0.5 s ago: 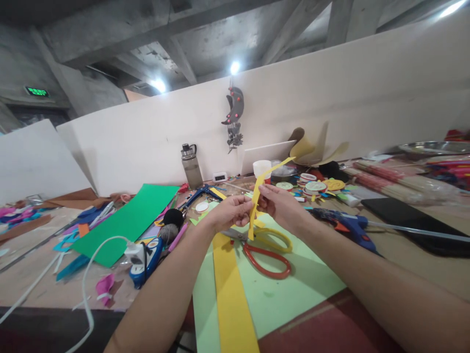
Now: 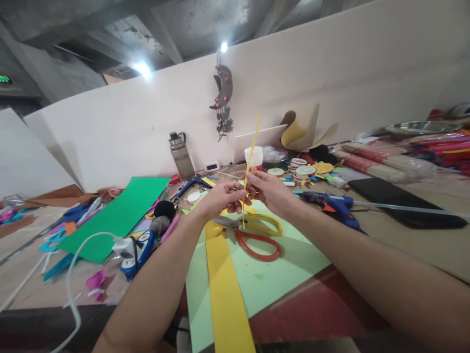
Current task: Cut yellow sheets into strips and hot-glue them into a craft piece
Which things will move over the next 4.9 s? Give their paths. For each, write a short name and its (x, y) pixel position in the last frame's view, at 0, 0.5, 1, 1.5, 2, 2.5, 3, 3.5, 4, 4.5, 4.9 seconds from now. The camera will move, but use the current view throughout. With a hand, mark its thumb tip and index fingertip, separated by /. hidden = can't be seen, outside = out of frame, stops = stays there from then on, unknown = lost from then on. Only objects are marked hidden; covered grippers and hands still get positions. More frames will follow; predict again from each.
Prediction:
narrow yellow strip: (246, 179) (245, 183) (246, 185) (241, 184) (239, 188) (237, 189) (235, 185) (243, 182) (245, 180) (247, 185) (241, 183)
left hand: (248, 192)/(247, 195) (252, 196)/(253, 200) (250, 195)/(253, 201) (234, 176)/(238, 187) (237, 183)/(243, 179) (235, 180)/(239, 181) (236, 180)/(238, 183) (248, 187)/(248, 192) (249, 185)/(252, 188) (251, 193)/(254, 194) (245, 187)/(247, 192)
right hand: (245, 174)/(247, 183) (241, 179)/(245, 188) (243, 179)/(247, 189) (238, 186)/(247, 194) (234, 192)/(243, 194) (234, 189)/(240, 198) (236, 185)/(242, 194) (249, 167)/(246, 175) (252, 163)/(245, 168) (252, 166)/(246, 172) (242, 180)/(239, 173)

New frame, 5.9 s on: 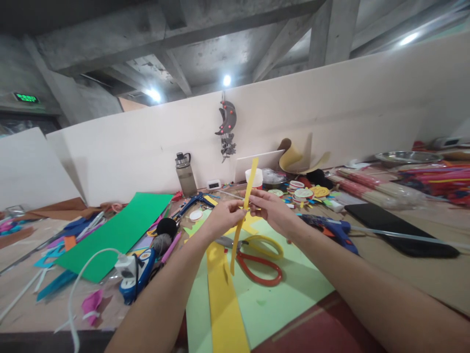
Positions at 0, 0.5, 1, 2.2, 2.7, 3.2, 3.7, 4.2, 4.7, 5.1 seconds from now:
narrow yellow strip: (245, 206) (246, 208) (234, 202) (229, 203) (231, 203) (219, 191) (221, 191) (223, 193) stops
left hand: (247, 212)/(253, 209) (250, 213)/(248, 214) (235, 195)/(230, 203) (227, 191)/(226, 199) (240, 202)/(236, 201) (230, 194)/(228, 191) (229, 193)/(229, 194) (230, 193)/(231, 194) (230, 193)/(232, 197) (231, 194)/(233, 199)
right hand: (249, 198)/(245, 195) (251, 196)/(247, 195) (237, 216)/(245, 220) (249, 221)/(232, 215) (250, 219)/(231, 217) (239, 211)/(237, 206) (239, 210)/(239, 212) (238, 210)/(240, 212) (237, 214)/(238, 212) (237, 215)/(239, 214)

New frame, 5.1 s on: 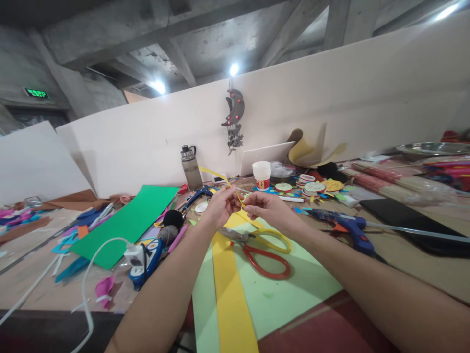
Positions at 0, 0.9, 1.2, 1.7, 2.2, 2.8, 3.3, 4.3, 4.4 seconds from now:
narrow yellow strip: (231, 187) (233, 185) (236, 186) (238, 188) (251, 195) (251, 192) (248, 194) (239, 188) (238, 186)
blue hot glue gun: (349, 223) (349, 223) (349, 223) (349, 223) (349, 223) (349, 223) (349, 222) (326, 175) (311, 171)
left hand: (238, 186)/(239, 192) (249, 191)/(243, 189) (245, 189)/(243, 194) (239, 189)/(232, 188) (254, 196)/(251, 193) (253, 196)/(250, 194) (251, 196)/(248, 192) (241, 189)/(239, 188) (239, 187)/(237, 186)
right hand: (243, 208)/(245, 207) (254, 204)/(252, 204) (253, 203)/(252, 203) (258, 193)/(264, 192) (255, 196)/(256, 196) (253, 195)/(255, 198) (314, 203)/(324, 209) (304, 189)/(311, 186) (290, 188)/(294, 183)

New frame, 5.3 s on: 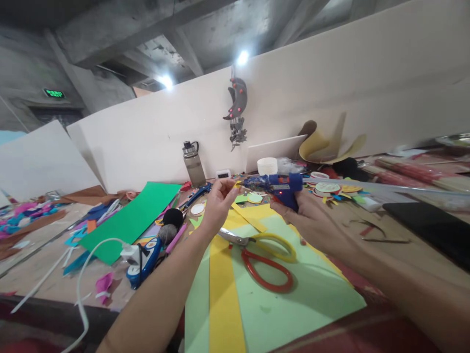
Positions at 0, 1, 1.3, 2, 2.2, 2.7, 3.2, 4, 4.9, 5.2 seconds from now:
blue hot glue gun: hidden (285, 189) (286, 188) (288, 189) (286, 190) (286, 191) (287, 190) hidden (296, 184) (296, 182)

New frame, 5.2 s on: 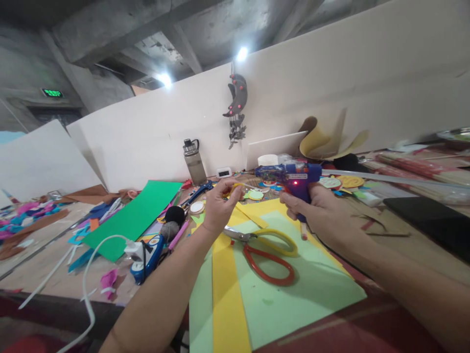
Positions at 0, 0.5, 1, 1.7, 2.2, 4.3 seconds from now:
narrow yellow strip: (238, 185) (238, 186) (237, 186) (243, 203) (263, 208) (267, 201)
blue hot glue gun: (297, 176) (295, 177) (296, 177) (289, 186) (282, 192) hidden
left hand: (241, 187)/(240, 187) (242, 186)/(242, 191) (244, 188)/(243, 189) (253, 198)/(258, 208) (279, 230)/(294, 235) (276, 206)/(274, 205)
right hand: (280, 193)/(287, 199) (280, 193)/(285, 197) (278, 194)/(286, 197) (277, 192)/(281, 196) (269, 200)/(269, 198) unknown

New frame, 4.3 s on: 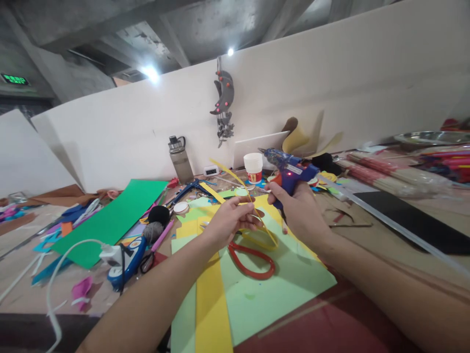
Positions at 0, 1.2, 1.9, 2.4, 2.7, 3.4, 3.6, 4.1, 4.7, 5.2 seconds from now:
narrow yellow strip: (250, 199) (253, 197) (240, 192) (226, 188) (227, 186) (231, 186) (233, 187) (229, 186) (225, 185) (221, 182)
blue hot glue gun: hidden (273, 182) (275, 180) (263, 188) (263, 188) (266, 186) (267, 185) (264, 187) (261, 190) (259, 196)
left hand: (258, 204)/(256, 203) (262, 209)/(260, 206) (246, 199)/(244, 205) (231, 190)/(229, 199) (233, 192)/(231, 198) (235, 196)/(234, 199) (237, 198)/(236, 200) (234, 193)/(232, 196) (225, 185)/(225, 194) (223, 185)/(223, 191)

